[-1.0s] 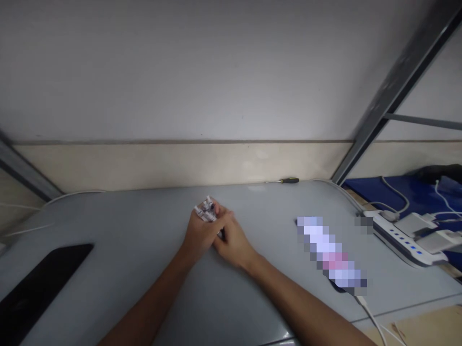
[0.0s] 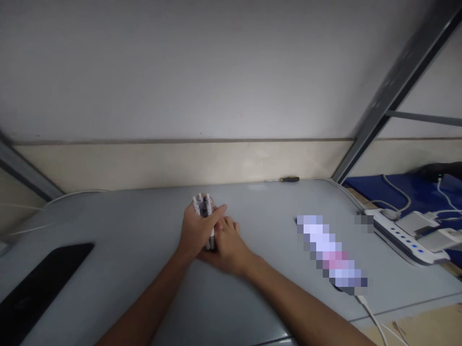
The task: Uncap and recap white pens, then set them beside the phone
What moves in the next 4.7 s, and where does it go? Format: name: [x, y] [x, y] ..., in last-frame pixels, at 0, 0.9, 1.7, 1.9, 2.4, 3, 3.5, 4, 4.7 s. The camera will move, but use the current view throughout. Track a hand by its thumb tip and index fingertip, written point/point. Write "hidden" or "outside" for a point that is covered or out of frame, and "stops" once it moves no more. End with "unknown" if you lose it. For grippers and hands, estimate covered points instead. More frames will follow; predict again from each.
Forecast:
bunch of white pens: [206, 217] [201, 233] [201, 234] [198, 243] [191, 244] [185, 239] stops
white pen with grey grip: hidden hidden hidden hidden [201, 256] [213, 240] [233, 218] stops
left hand: [224, 207]/[213, 212] [217, 210]/[213, 221] [213, 227]/[207, 216] [214, 228]/[207, 213] [207, 225]/[200, 212] [202, 230]/[198, 220] [201, 221]/[208, 208] [232, 218]/[234, 220] [224, 219]/[228, 227]
right hand: [193, 257]/[205, 216] [199, 250]/[211, 217] [212, 230]/[219, 214] [216, 228]/[217, 218] [215, 240]/[207, 231] [225, 232]/[223, 230] [246, 215]/[245, 218] [255, 207]/[253, 218] [252, 211]/[254, 223]

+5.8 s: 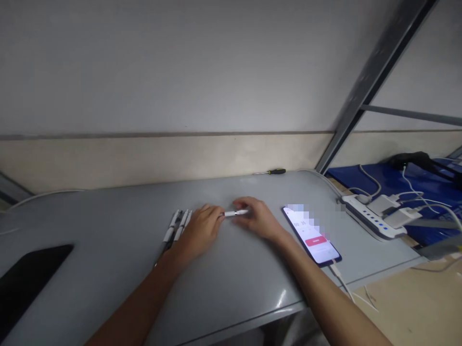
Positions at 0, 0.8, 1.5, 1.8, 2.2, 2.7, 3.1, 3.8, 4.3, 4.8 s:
white pen with grey grip: [227, 213] [233, 211] [239, 202] [234, 208] [230, 216] [226, 215] [224, 210] stops
left hand: [223, 216]/[223, 220] [222, 216]/[232, 209] [218, 211]/[226, 208] [220, 214]/[228, 212] [225, 216]/[226, 222] [222, 215]/[225, 219] [219, 212]/[221, 215] [218, 210]/[220, 215] [218, 211]/[220, 215] [216, 211]/[216, 219]
right hand: [236, 217]/[233, 208] [247, 211]/[239, 211] [250, 203]/[248, 200] [244, 209]/[239, 208] [238, 216]/[232, 214] [231, 219]/[229, 211] [235, 215]/[236, 203] [237, 209]/[239, 207] [240, 204]/[246, 220] [236, 210]/[236, 205]

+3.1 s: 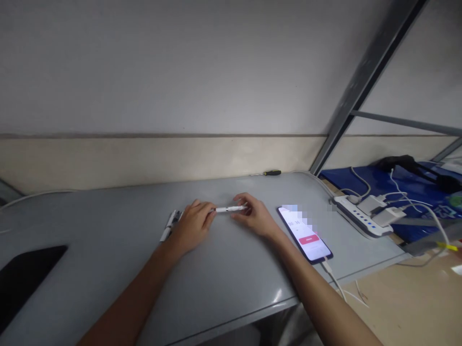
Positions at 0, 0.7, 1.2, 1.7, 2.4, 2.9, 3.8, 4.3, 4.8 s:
white pen with grey grip: [221, 210] [221, 209] [221, 211] [219, 209] [257, 210] [256, 213] [257, 214] [256, 216] [262, 229]
left hand: [216, 212]/[219, 215] [215, 209]/[217, 214] [216, 210]/[218, 215] [213, 210]/[213, 219] [215, 218]/[218, 214] [190, 208]/[194, 206] [192, 207]/[193, 205] [192, 210]/[190, 215] [191, 213]/[193, 213]
right hand: [232, 214]/[233, 203] [234, 208]/[236, 206] [237, 203]/[243, 219] [233, 209]/[233, 205] [257, 187]/[254, 186] [254, 188]/[255, 188] [253, 189]/[253, 188] [246, 197]/[246, 195] [250, 212]/[247, 209]

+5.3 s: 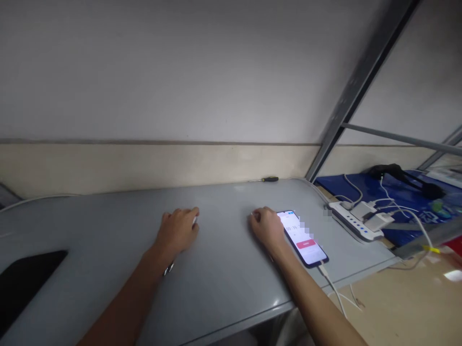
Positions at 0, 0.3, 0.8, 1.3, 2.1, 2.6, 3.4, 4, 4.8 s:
white pen with grey grip: [189, 232] [208, 229] [216, 218] [214, 211] [214, 211] [215, 213] [214, 213] [219, 209] [223, 203]
left hand: [193, 222]/[197, 220] [213, 224]/[217, 220] [223, 218]/[221, 217] [213, 213]/[212, 213] [206, 213]/[208, 217] [209, 216]/[209, 219] [209, 216]/[210, 219] [206, 215]/[214, 209] [203, 212]/[208, 208]
right hand: [254, 216]/[254, 216] [248, 211]/[246, 207] [227, 207]/[229, 209] [228, 202]/[232, 220] [231, 207]/[232, 212] [232, 207]/[233, 218] [233, 207]/[233, 214] [239, 209]/[233, 202] [243, 203]/[238, 199]

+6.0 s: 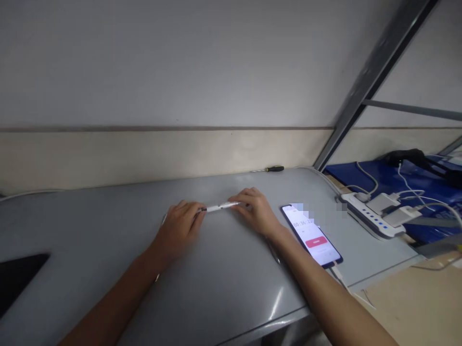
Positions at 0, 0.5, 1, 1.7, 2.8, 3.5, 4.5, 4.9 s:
white pen with grey grip: [214, 209] [213, 208] [214, 211] [214, 211] [212, 213] [258, 207] [252, 218] [255, 213]
left hand: [205, 213]/[207, 215] [205, 214]/[207, 215] [206, 215]/[210, 217] [207, 216]/[210, 217] [198, 214]/[201, 223] [193, 207]/[193, 207] [187, 210]/[186, 207] [186, 210]/[187, 207]
right hand: [233, 206]/[227, 202] [232, 207]/[232, 202] [234, 204]/[240, 218] [232, 213]/[234, 208] [227, 212]/[231, 222] [257, 182]/[257, 180] [240, 195]/[242, 198] [249, 216]/[251, 206]

